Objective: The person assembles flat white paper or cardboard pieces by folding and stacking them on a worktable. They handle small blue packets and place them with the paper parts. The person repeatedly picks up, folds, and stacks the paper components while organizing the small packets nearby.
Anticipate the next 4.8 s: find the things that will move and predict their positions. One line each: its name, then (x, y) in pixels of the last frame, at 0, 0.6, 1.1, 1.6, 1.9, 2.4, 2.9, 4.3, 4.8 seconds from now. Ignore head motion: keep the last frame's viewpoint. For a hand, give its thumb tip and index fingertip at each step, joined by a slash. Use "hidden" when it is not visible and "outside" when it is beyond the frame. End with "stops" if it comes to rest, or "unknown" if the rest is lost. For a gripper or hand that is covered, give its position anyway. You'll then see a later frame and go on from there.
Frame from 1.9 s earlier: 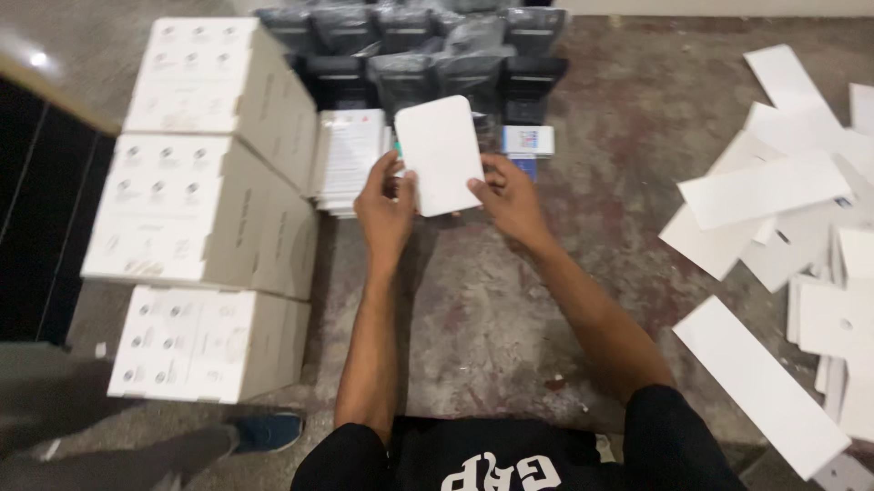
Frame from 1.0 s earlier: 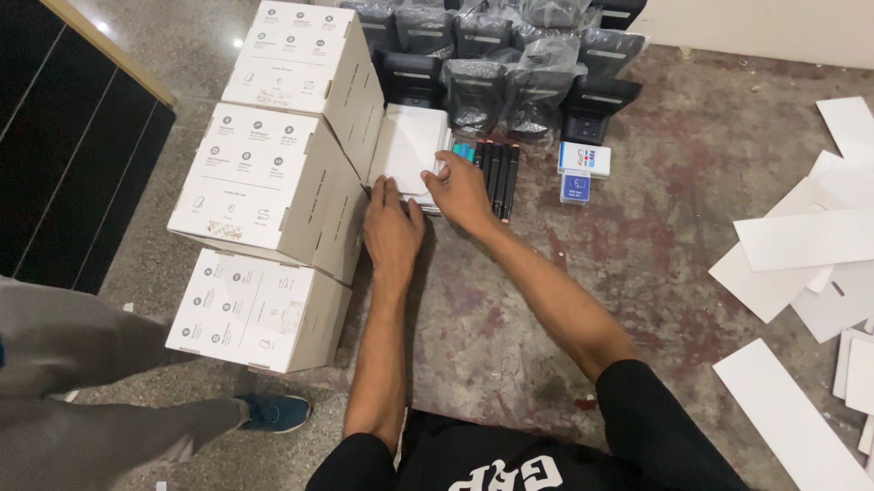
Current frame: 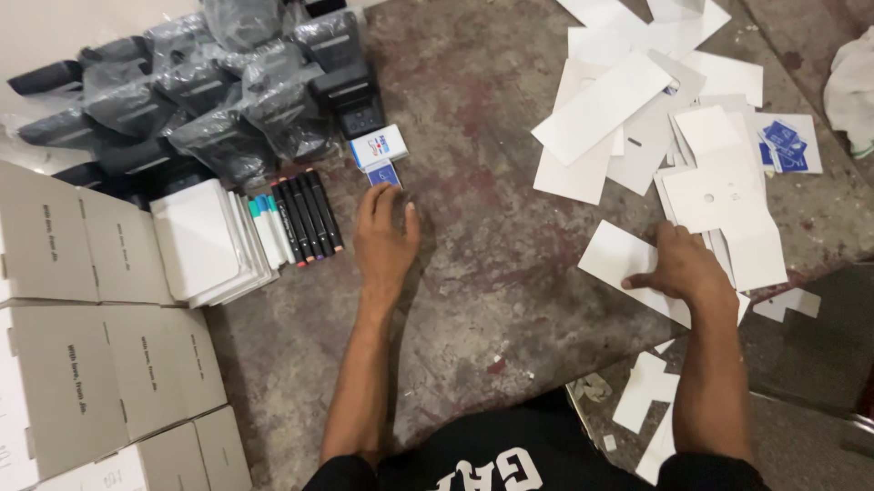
long plain white card: (658, 281) (524, 169) (474, 148) (441, 194) (439, 198) (420, 178) (410, 155) (399, 167) (399, 167)
long plain white card: (601, 108) (601, 108) (601, 108) (601, 108) (601, 108) (601, 108) (601, 108) (566, 94) (534, 88)
left hand: (409, 205)/(397, 186) (496, 226)/(492, 199) (458, 197)/(454, 180) (465, 227)/(456, 204) (456, 233)/(442, 214) (445, 213)/(432, 187) (440, 202)/(429, 178) (454, 195)/(456, 186) (492, 150)/(501, 144)
right hand: (626, 286)/(650, 236) (535, 155)/(538, 142) (484, 184)/(490, 169) (479, 194)/(497, 160) (457, 219)/(479, 180) (443, 194)/(452, 156) (446, 175)/(458, 140) (559, 135)/(576, 98) (549, 160)/(550, 118)

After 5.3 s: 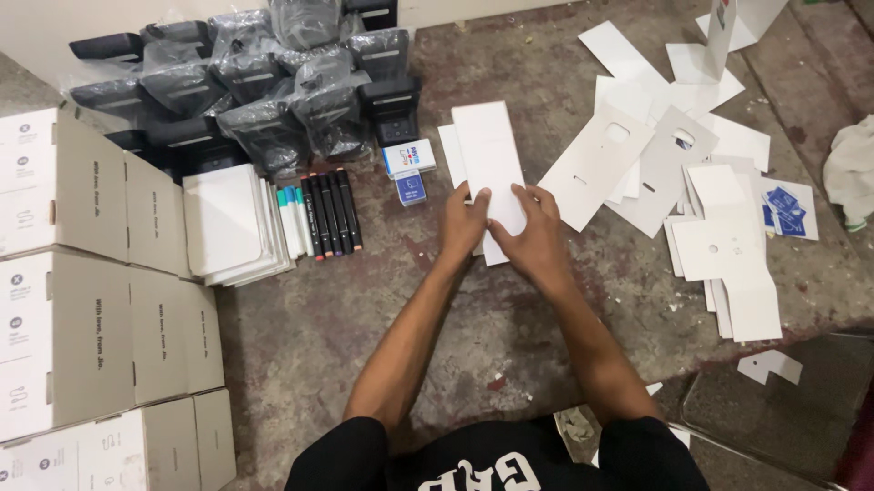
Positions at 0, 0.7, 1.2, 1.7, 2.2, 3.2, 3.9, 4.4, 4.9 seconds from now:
long plain white card: (493, 177) (470, 178) (475, 175) (473, 173) (462, 201) stops
white card with window and slot: (595, 168) (595, 168) (595, 168) (595, 168) (588, 163) (600, 161) (608, 150) (534, 169) (602, 145)
wide plain white card: hidden hidden hidden hidden hidden hidden hidden (479, 84) (411, 121)
left hand: (485, 194)/(484, 189) (473, 206)/(457, 189) (477, 208)/(460, 192) (479, 209)/(461, 192) (482, 206)/(471, 188) (488, 209)/(479, 192) (494, 211)/(485, 194) (493, 162)/(502, 157) (417, 160)/(424, 157)
right hand: (492, 224)/(515, 187) (479, 209)/(498, 183) (483, 205)/(499, 180) (488, 203)/(501, 181) (558, 184)/(597, 167) (588, 176)/(632, 174) (601, 156)/(616, 146) (541, 190)/(541, 174) (582, 171)/(588, 156)

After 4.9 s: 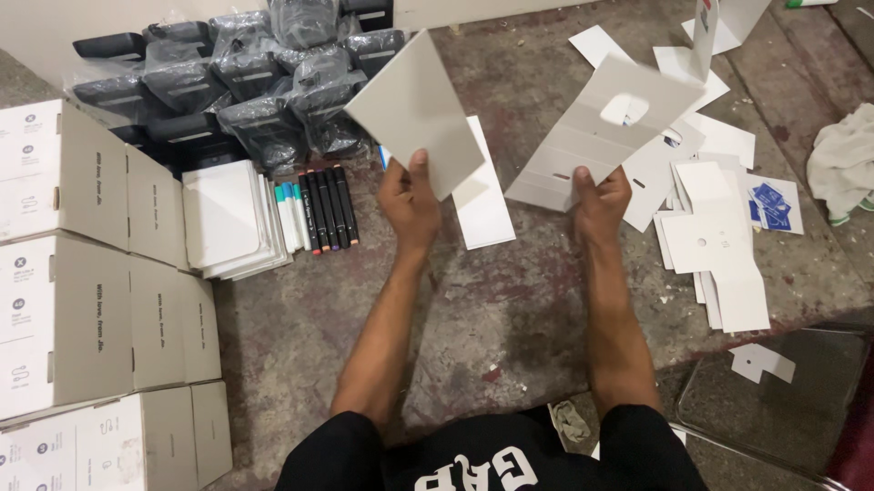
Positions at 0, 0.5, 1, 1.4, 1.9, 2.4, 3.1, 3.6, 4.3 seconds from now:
white card with window and slot: (601, 139) (542, 151) (479, 170) (471, 173) (475, 175) (470, 173) (490, 138) hidden hidden
wide plain white card: (415, 116) (379, 123) (359, 133) (349, 139) (354, 142) (366, 148) (463, 172) (477, 176) (478, 174)
left hand: (420, 153)/(427, 151) (386, 159)/(391, 153) (365, 163)/(371, 156) (355, 168)/(362, 163) (360, 171)/(367, 165) (368, 173)/(369, 164) (454, 179)/(449, 172) (475, 194)/(453, 181) (470, 212)/(454, 191)
right hand: (581, 168)/(586, 153) (532, 169)/(539, 150) (495, 177)/(515, 152) (464, 192)/(501, 153) (458, 199)/(496, 159) (447, 198)/(488, 166) (494, 183)/(495, 170) (504, 177)/(513, 169) (493, 190)/(504, 165)

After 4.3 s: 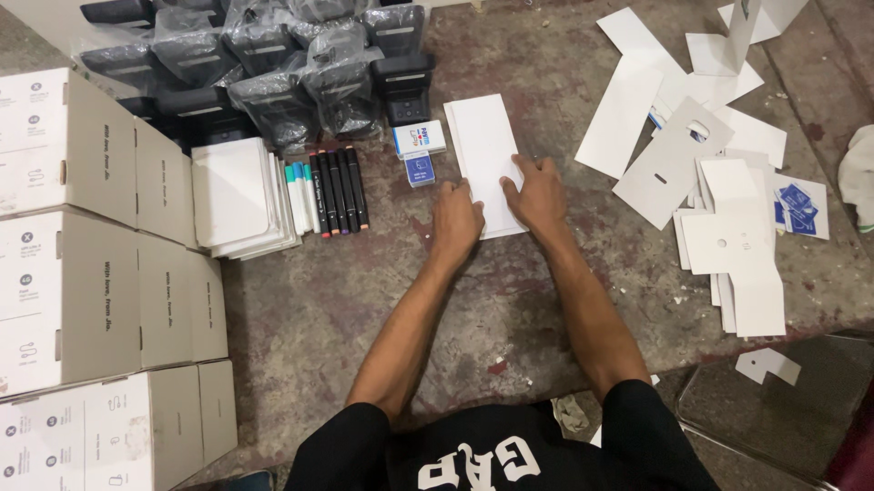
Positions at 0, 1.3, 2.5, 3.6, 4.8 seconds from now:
long plain white card: (620, 119) (613, 119) (488, 166) (489, 166) (497, 162)
white card with window and slot: (672, 164) (672, 164) hidden hidden (628, 155)
left hand: (480, 204)/(465, 181) (497, 197)/(474, 174) (470, 190)/(465, 178) (493, 190)/(485, 173) (534, 196)/(526, 184)
right hand: (504, 182)/(517, 156) (575, 148)/(639, 134) (511, 173)/(520, 159) (513, 177)/(522, 162) (658, 164)/(664, 137)

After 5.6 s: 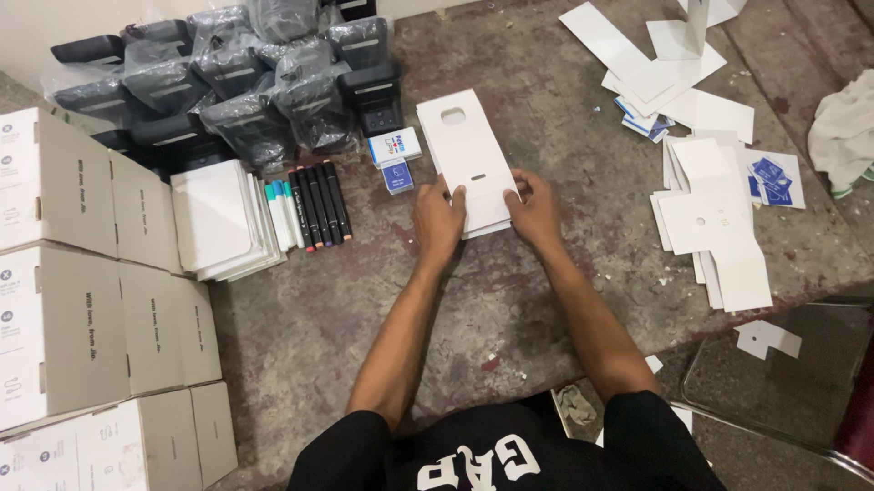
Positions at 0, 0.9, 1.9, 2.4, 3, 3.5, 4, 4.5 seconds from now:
white card with window and slot: (471, 161) (467, 165) (433, 123) stops
T-shaped white cardboard with hole: (714, 221) (714, 221) (714, 221) (727, 231) (648, 169) (502, 147) (478, 153) (474, 154)
left hand: (462, 188)/(452, 181) (464, 195)/(442, 180) (661, 226)/(653, 196) (702, 250)/(685, 226) (639, 198)/(630, 190) (490, 175)/(487, 168) (454, 178)/(432, 165) (453, 180)/(444, 171)
right hand: (508, 192)/(511, 175) (502, 194)/(507, 178) (704, 225)/(730, 215) (723, 256)/(792, 248) (686, 198)/(682, 191) (530, 169)/(527, 160) (499, 165)/(512, 148) (489, 178)/(509, 156)

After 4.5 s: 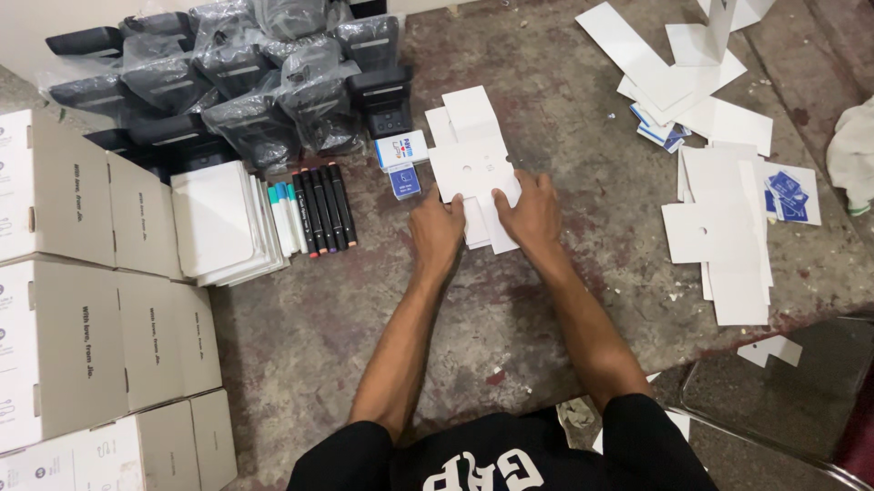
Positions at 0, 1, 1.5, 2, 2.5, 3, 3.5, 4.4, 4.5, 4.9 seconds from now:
T-shaped white cardboard with hole: (724, 232) (724, 232) (724, 232) (724, 232) (724, 232) (724, 232) (724, 232) (701, 232) (672, 209) (533, 169)
left hand: (459, 197)/(449, 186) (457, 202)/(444, 200) (462, 213)/(439, 195) (465, 220)/(449, 212) (463, 222)/(436, 204) (465, 222)/(436, 202) (559, 222)/(536, 193) (666, 262)/(652, 241) (656, 246)/(636, 224) (496, 199)/(484, 197)
right hand: (496, 194)/(518, 172) (494, 203)/(514, 179) (491, 199)/(517, 173) (491, 208)/(516, 182) (485, 209)/(516, 184) (486, 208)/(513, 179) (591, 205)/(620, 192) (747, 248)/(768, 243) (719, 236)/(730, 228) (566, 192)/(565, 178)

